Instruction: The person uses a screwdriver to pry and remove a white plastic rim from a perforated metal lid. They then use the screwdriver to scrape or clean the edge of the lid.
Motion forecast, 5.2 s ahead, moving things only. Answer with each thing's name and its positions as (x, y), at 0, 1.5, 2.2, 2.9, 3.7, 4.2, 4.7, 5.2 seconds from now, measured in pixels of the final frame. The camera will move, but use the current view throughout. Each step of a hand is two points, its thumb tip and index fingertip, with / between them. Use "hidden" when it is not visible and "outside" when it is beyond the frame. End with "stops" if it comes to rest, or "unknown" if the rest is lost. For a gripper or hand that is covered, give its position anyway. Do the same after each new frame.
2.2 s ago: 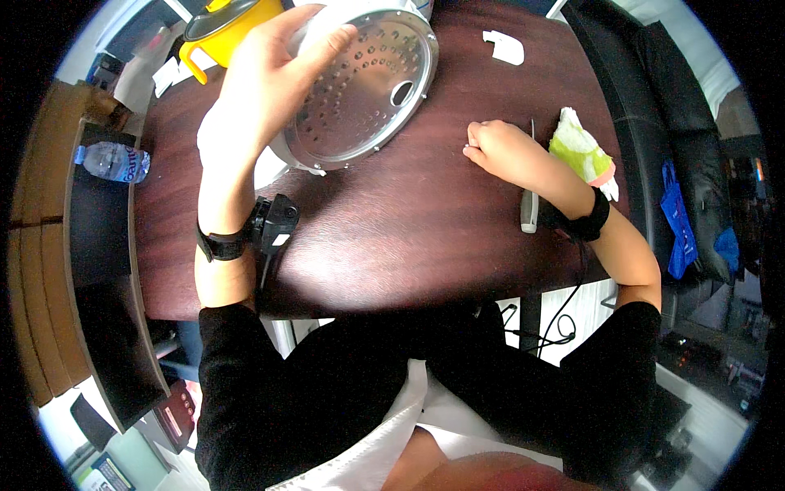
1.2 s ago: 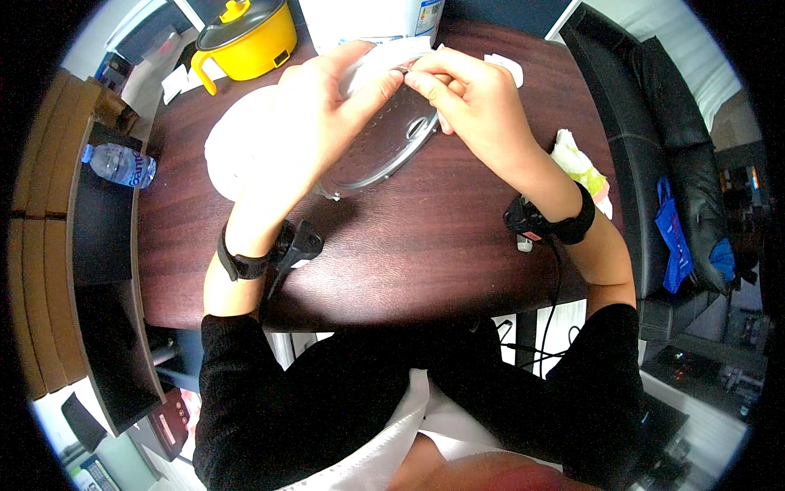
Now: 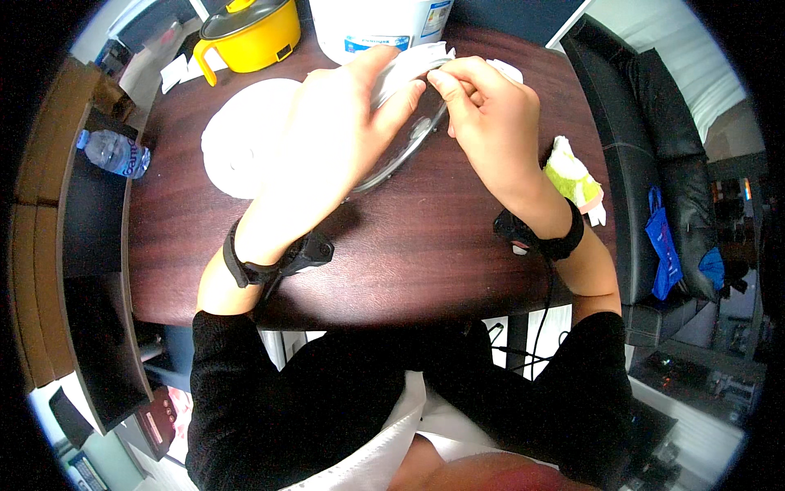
perforated metal lid with white rim: (395, 120) (402, 114) (410, 100) (418, 91) (428, 90) (425, 86) (393, 124) (378, 114)
gray-handled screwdriver: (519, 245) (519, 245) (519, 245) (519, 245) (519, 245) (519, 245) (519, 245) (525, 200)
left hand: (418, 87)/(394, 63) (420, 88)/(397, 73) (423, 94)/(399, 59) (422, 99)/(399, 81) (426, 106)/(403, 83) (424, 104)/(399, 86) (408, 81)/(376, 47) (391, 76)/(355, 36)
right hand: (434, 75)/(435, 75) (436, 85)/(450, 79) (437, 77)/(434, 77) (446, 73)/(439, 95) (454, 94)/(450, 115) (444, 84)/(444, 86) (482, 167)/(504, 184) (526, 217)/(530, 224)

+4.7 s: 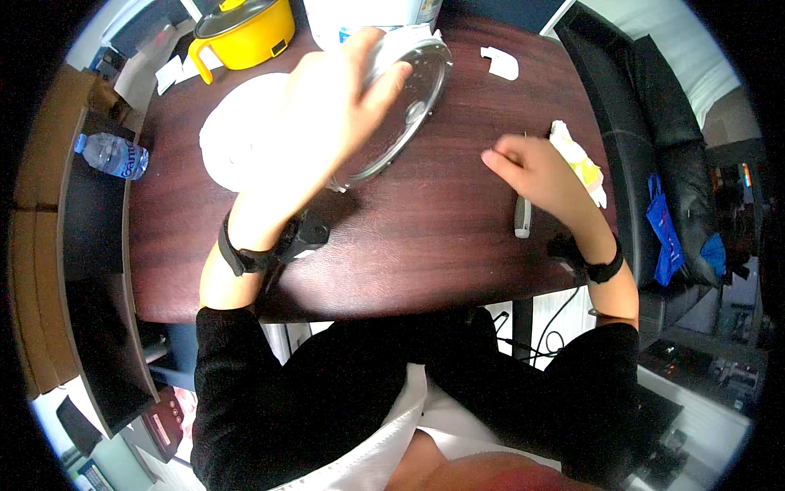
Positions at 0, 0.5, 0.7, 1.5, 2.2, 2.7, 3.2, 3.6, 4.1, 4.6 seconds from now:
perforated metal lid with white rim: (390, 110) (375, 103) (375, 101) (389, 95) (415, 89) (393, 91) (397, 89) (416, 91) stops
gray-handled screwdriver: (524, 201) (528, 188) (537, 168) (513, 39) (504, 52) (526, 49) (519, 109) (535, 101) (533, 97) (529, 102)
left hand: (403, 67)/(371, 36) (386, 65)/(349, 27) (385, 57)/(344, 16) (383, 94)/(378, 33) (389, 86)/(372, 36) (385, 70)/(372, 24) (422, 71)/(409, 19) (440, 63)/(433, 25) stops
right hand: (482, 154)/(505, 171) (527, 205)/(532, 211) (533, 186)/(527, 182) (463, 49)/(470, 37) (481, 61)/(484, 60) (526, 73)/(526, 70) (536, 149)/(526, 111) (543, 141)/(536, 100) (544, 137)/(538, 98) (540, 143)/(533, 102)

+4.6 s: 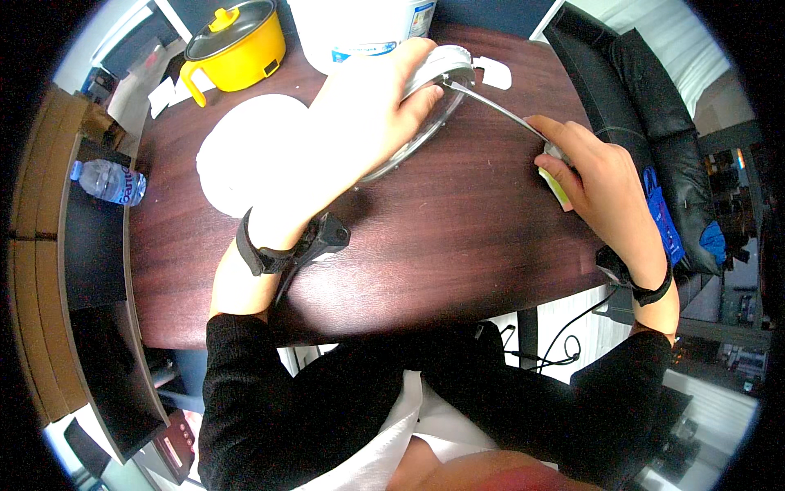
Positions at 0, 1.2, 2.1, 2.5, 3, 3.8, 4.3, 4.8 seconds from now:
perforated metal lid with white rim: (421, 117) (424, 105) (425, 91) (431, 92) (427, 112) (433, 113) (425, 119) (424, 117)
gray-handled screwdriver: (537, 134) (535, 132) (509, 149) (514, 166) (529, 146) (541, 136) (551, 118) (504, 167)
left hand: (439, 88)/(428, 51) (440, 100)/(424, 54) (436, 78)/(414, 60) (437, 84)/(418, 64) (445, 92)/(428, 53) stops
right hand: (542, 162)/(534, 121) (540, 158)/(528, 118) (516, 161)/(496, 158) (533, 154)/(494, 185) (528, 168)/(536, 142) (540, 160)/(549, 131) (553, 139)/(552, 108) (511, 170)/(484, 173)

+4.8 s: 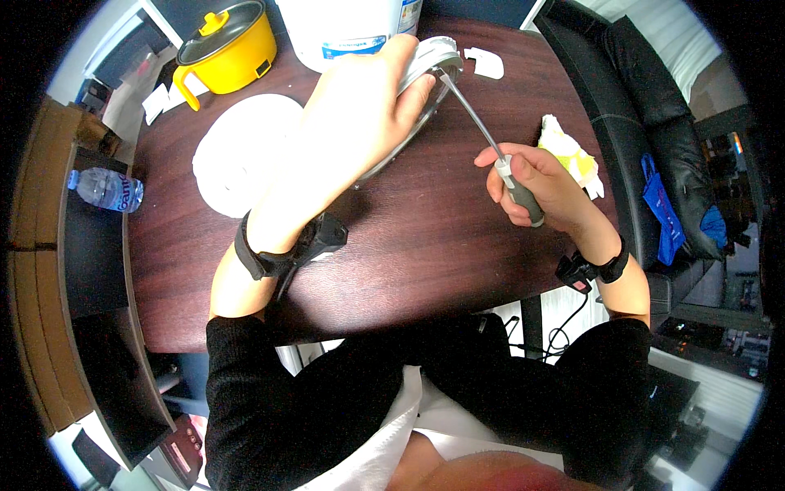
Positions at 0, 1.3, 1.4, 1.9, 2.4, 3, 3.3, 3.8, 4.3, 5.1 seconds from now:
perforated metal lid with white rim: (415, 106) (411, 103) (408, 104) (405, 108) (409, 107) (409, 107) (409, 108) (401, 104) (401, 106) (393, 105)
gray-handled screwdriver: (498, 152) (488, 150) (485, 155) (505, 146) (524, 120) (523, 122) (517, 124) (487, 152) (518, 118) (497, 143)
left hand: (432, 83)/(413, 49) (425, 75)/(399, 57) (424, 73)/(398, 56) (423, 74)/(403, 51) (427, 77)/(408, 50) (427, 76)/(408, 49) (424, 75)/(406, 50) (423, 71)/(400, 41) (427, 73)/(401, 38) (417, 67)/(396, 41)
right hand: (505, 155)/(479, 159) (497, 163)/(479, 176) (497, 165)/(474, 184) (513, 166)/(507, 167) (530, 146)/(542, 122) (528, 147)/(541, 120) (522, 149)/(530, 126) (504, 158)/(471, 182) (523, 144)/(533, 122) (506, 153)/(492, 167)

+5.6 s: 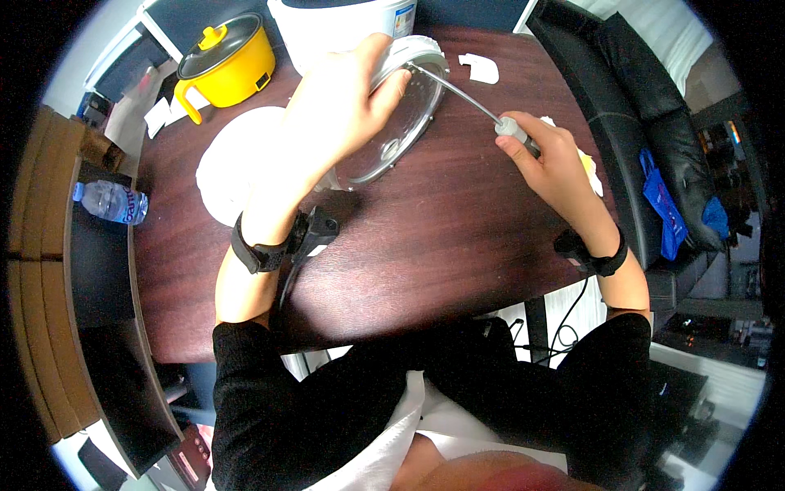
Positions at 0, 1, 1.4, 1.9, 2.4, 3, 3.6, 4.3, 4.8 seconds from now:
gray-handled screwdriver: (493, 117) (519, 121) (493, 141) (502, 121) (491, 118) (479, 131) (503, 127) (489, 141) (499, 129)
left hand: (412, 77)/(392, 45) (421, 89)/(405, 55) (420, 83)/(400, 50) (412, 78)/(394, 48) (403, 70)/(388, 48) (402, 72)/(386, 47) (407, 75)/(394, 50) (410, 73)/(386, 49) (406, 75)/(387, 53)
right hand: (498, 140)/(505, 123) (523, 143)/(539, 124) (493, 158)/(490, 159) (503, 144)/(517, 126) (490, 138)/(494, 129) (480, 150)/(477, 150) (507, 147)/(519, 142) (486, 158)/(502, 162) (497, 148)/(521, 151)

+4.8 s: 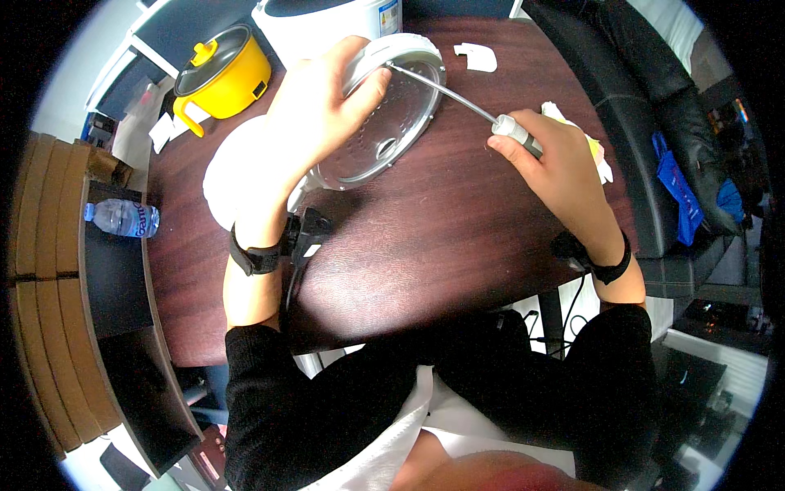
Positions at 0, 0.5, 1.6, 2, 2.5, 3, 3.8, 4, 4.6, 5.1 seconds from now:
perforated metal lid with white rim: (378, 110) (374, 108) (376, 112) (381, 111) (381, 111) (381, 110) (384, 103) (387, 97) (393, 107) (405, 115)
gray-handled screwdriver: (492, 119) (469, 142) (512, 83) (506, 99) (493, 114) (492, 39) (431, 27) (447, 30) (458, 38) (435, 50)
left hand: (388, 75)/(368, 54) (387, 72)/(362, 53) (394, 77)/(368, 44) (398, 78)/(374, 45) (397, 79)/(371, 47) (388, 78)/(360, 57) (366, 97)/(338, 61) (342, 108)/(327, 76) (367, 118)/(368, 82) (403, 129)/(386, 77)
right hand: (491, 139)/(518, 140) (465, 158)/(481, 181) (519, 106)/(533, 79) (506, 120)/(519, 103) (492, 135)/(505, 134) (483, 55)/(484, 72) (419, 51)/(425, 41) (436, 48)/(442, 43) (449, 59)/(464, 53) (430, 80)/(441, 55)

